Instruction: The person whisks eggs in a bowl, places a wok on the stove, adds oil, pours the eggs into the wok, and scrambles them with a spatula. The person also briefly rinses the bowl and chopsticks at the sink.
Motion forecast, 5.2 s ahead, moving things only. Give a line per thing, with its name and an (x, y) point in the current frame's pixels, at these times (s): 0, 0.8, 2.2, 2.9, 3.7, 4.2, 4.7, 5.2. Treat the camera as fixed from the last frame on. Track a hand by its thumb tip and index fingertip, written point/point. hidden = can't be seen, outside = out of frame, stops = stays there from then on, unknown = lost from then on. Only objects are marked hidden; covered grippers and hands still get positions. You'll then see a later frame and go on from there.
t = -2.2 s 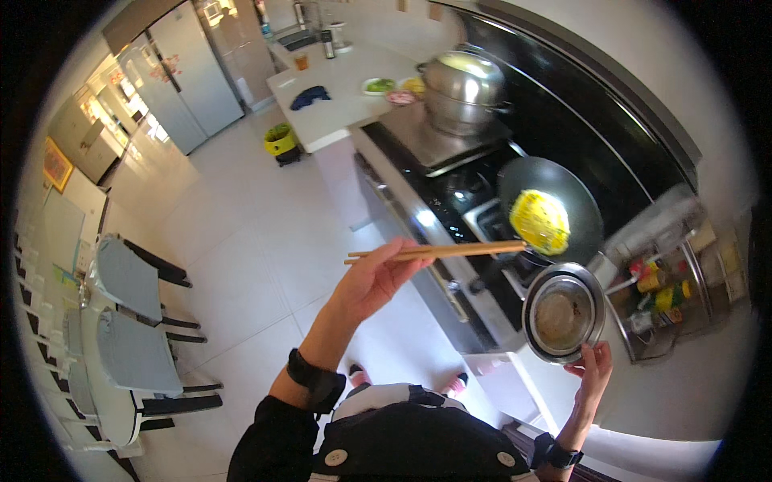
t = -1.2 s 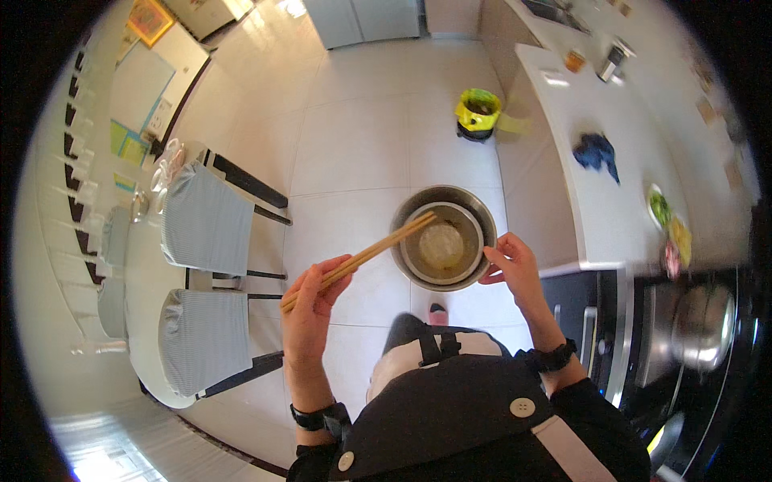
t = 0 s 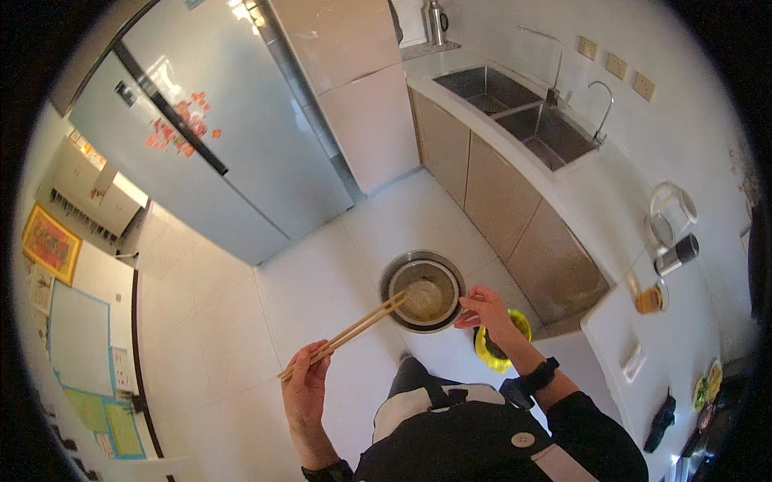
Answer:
nested steel bowls: (422, 292) (492, 99) (512, 120) stops
pair of wooden chopsticks: (346, 335) (419, 69) (507, 75) (509, 78) (502, 66) (488, 92) (502, 128) (504, 135)
steel faucet lever: (566, 99) (566, 99) (576, 119) stops
left hand: (300, 352)/(315, 345) (393, 62)/(398, 66) (505, 69)/(507, 73) (507, 76)/(510, 77) (496, 65)/(501, 65) (477, 92)/(481, 93) outside outside
right hand: (463, 297)/(468, 302) (496, 108)/(497, 111) (583, 120)/(585, 125) (581, 110)/(587, 116) (575, 113)/(583, 115) (488, 98)/(480, 93) (501, 129)/(498, 124) (501, 136)/(499, 131)

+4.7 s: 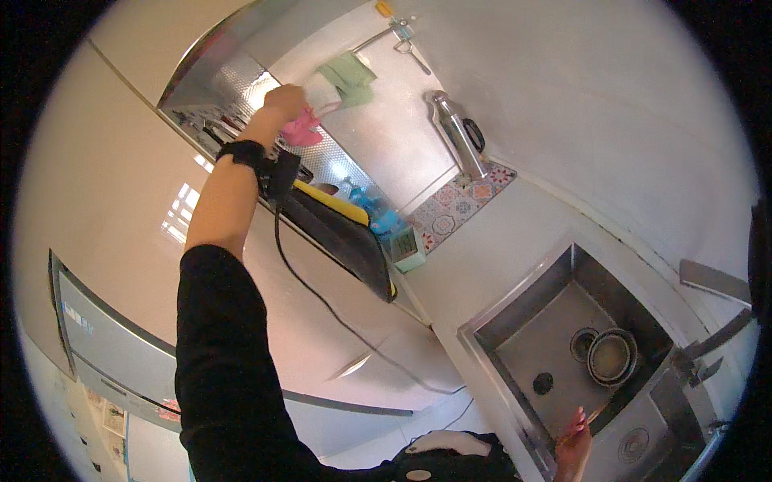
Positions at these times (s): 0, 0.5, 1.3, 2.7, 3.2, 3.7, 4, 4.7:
pair of wooden chopsticks: (587, 421) (590, 416) (596, 388) hidden hidden hidden hidden hidden
wooden spatula: hidden (232, 128) (414, 108) hidden hidden hidden hidden hidden
left hand: (298, 113)/(296, 110) (261, 124)/(253, 123) (383, 62)/(384, 63) unknown

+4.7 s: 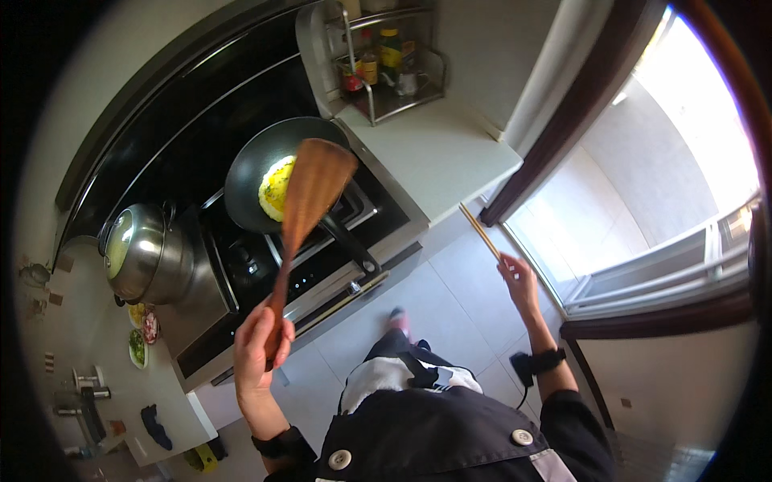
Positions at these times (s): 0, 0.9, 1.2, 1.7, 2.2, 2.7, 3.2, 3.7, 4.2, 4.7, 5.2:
pair of wooden chopsticks: (490, 243) (387, 124) (385, 121) (388, 115) stops
wooden spatula: (293, 241) (265, 269) (275, 262) (271, 247) (286, 234) (293, 212) (288, 206) (254, 194) (264, 178) (247, 197) (287, 190)
black wok: (282, 176) (282, 176) (282, 176) (282, 176) (281, 169) (282, 168) (282, 169) (283, 166) (284, 162) stops
egg omelette with scallions: (277, 189) (277, 189) (277, 189) (277, 189) (277, 189) (277, 189) (287, 181) (282, 181) (286, 178) (285, 181) (285, 174)
left hand: (264, 310)/(283, 294) (301, 313)/(296, 308) (331, 307)/(312, 302) (332, 296)/(305, 293) (316, 277)/(294, 269) (304, 242)/(291, 235) (296, 231)/(290, 227) (260, 216)/(255, 209) (266, 198)/(262, 191) (258, 225)/(249, 216) (303, 221)/(293, 217)
right hand: (499, 267)/(500, 254) (399, 135)/(398, 131) (397, 133)/(396, 127) (344, 250)/(345, 271) (359, 208)/(373, 232) (371, 183)/(385, 210) (369, 189)/(374, 212) (369, 188)/(377, 211) (378, 211)/(378, 218) (412, 177)/(400, 178) (395, 150)/(402, 187)

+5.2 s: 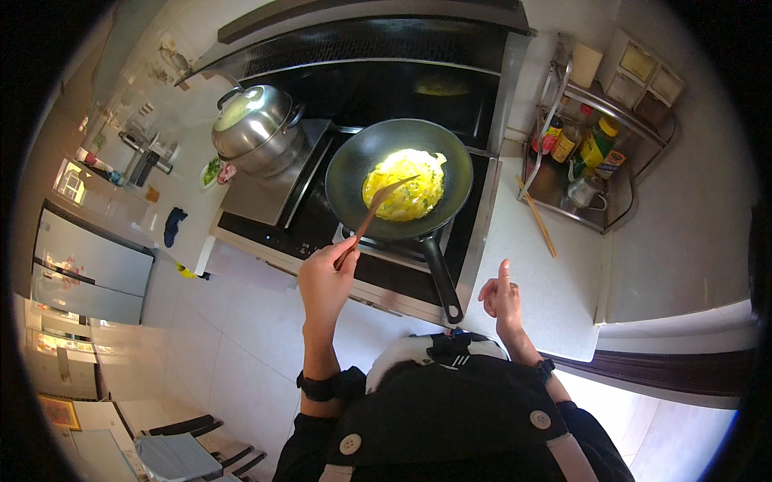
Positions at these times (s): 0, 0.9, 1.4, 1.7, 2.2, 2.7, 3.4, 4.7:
wooden spatula: (370, 214) (396, 201) (370, 228) (341, 226) (338, 221) (355, 241) (401, 223) (370, 205)
egg omelette with scallions: (404, 184) (405, 182) (403, 185) (403, 185) (404, 186) (403, 186) (401, 185) (387, 190)
left hand: (356, 252)/(354, 240) (377, 227)/(382, 215) (346, 271)/(346, 256) (321, 272)/(319, 257) (316, 271)/(314, 259) (331, 275)/(332, 261) (389, 249)/(388, 243) (363, 226)/(361, 226)
right hand: (502, 262)/(476, 292) (450, 276)/(428, 295) (431, 290)/(424, 297) stops

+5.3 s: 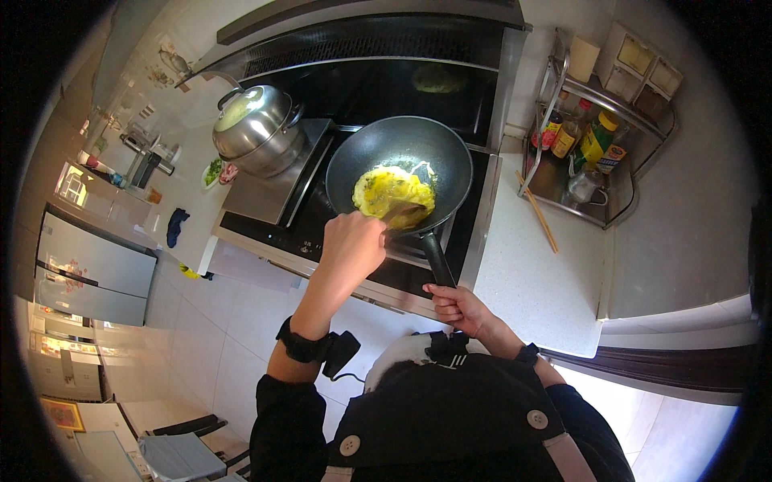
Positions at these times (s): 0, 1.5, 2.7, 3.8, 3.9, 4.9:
wooden spatula: (390, 218) (398, 221) (388, 202) (355, 205) (353, 208) (370, 224)
egg omelette with scallions: (393, 195) (401, 185) (407, 188) (402, 185) stops
left hand: (380, 236)/(381, 227) (377, 251)/(376, 240) (379, 216)/(380, 207) (346, 221)/(344, 215) (346, 225)/(345, 219) (359, 234)/(359, 227)

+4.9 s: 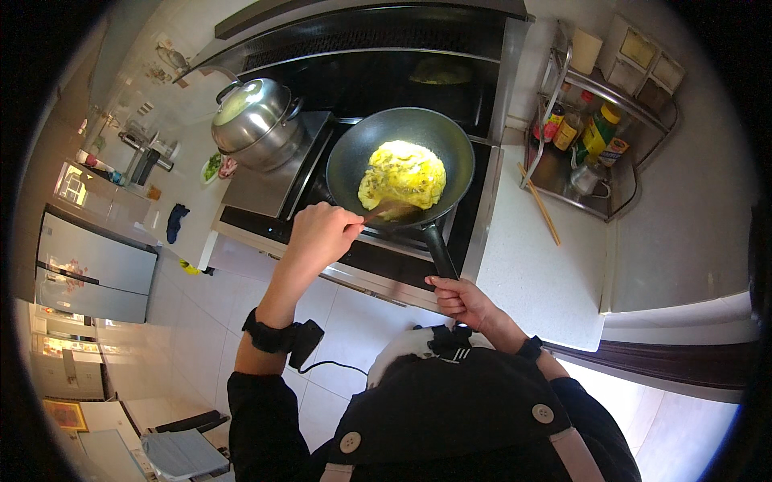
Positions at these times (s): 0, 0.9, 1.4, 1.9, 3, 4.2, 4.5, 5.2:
wooden spatula: (372, 216) (352, 216) (363, 186) (403, 172) (366, 181) (342, 208) (370, 199) (366, 224)
left hand: (360, 226)/(359, 219) (335, 229)/(336, 221) (353, 202)/(350, 196) (392, 187)/(391, 186) (347, 203)/(344, 194) (332, 229)/(331, 220) (359, 223)/(356, 214) (347, 258)/(344, 250)

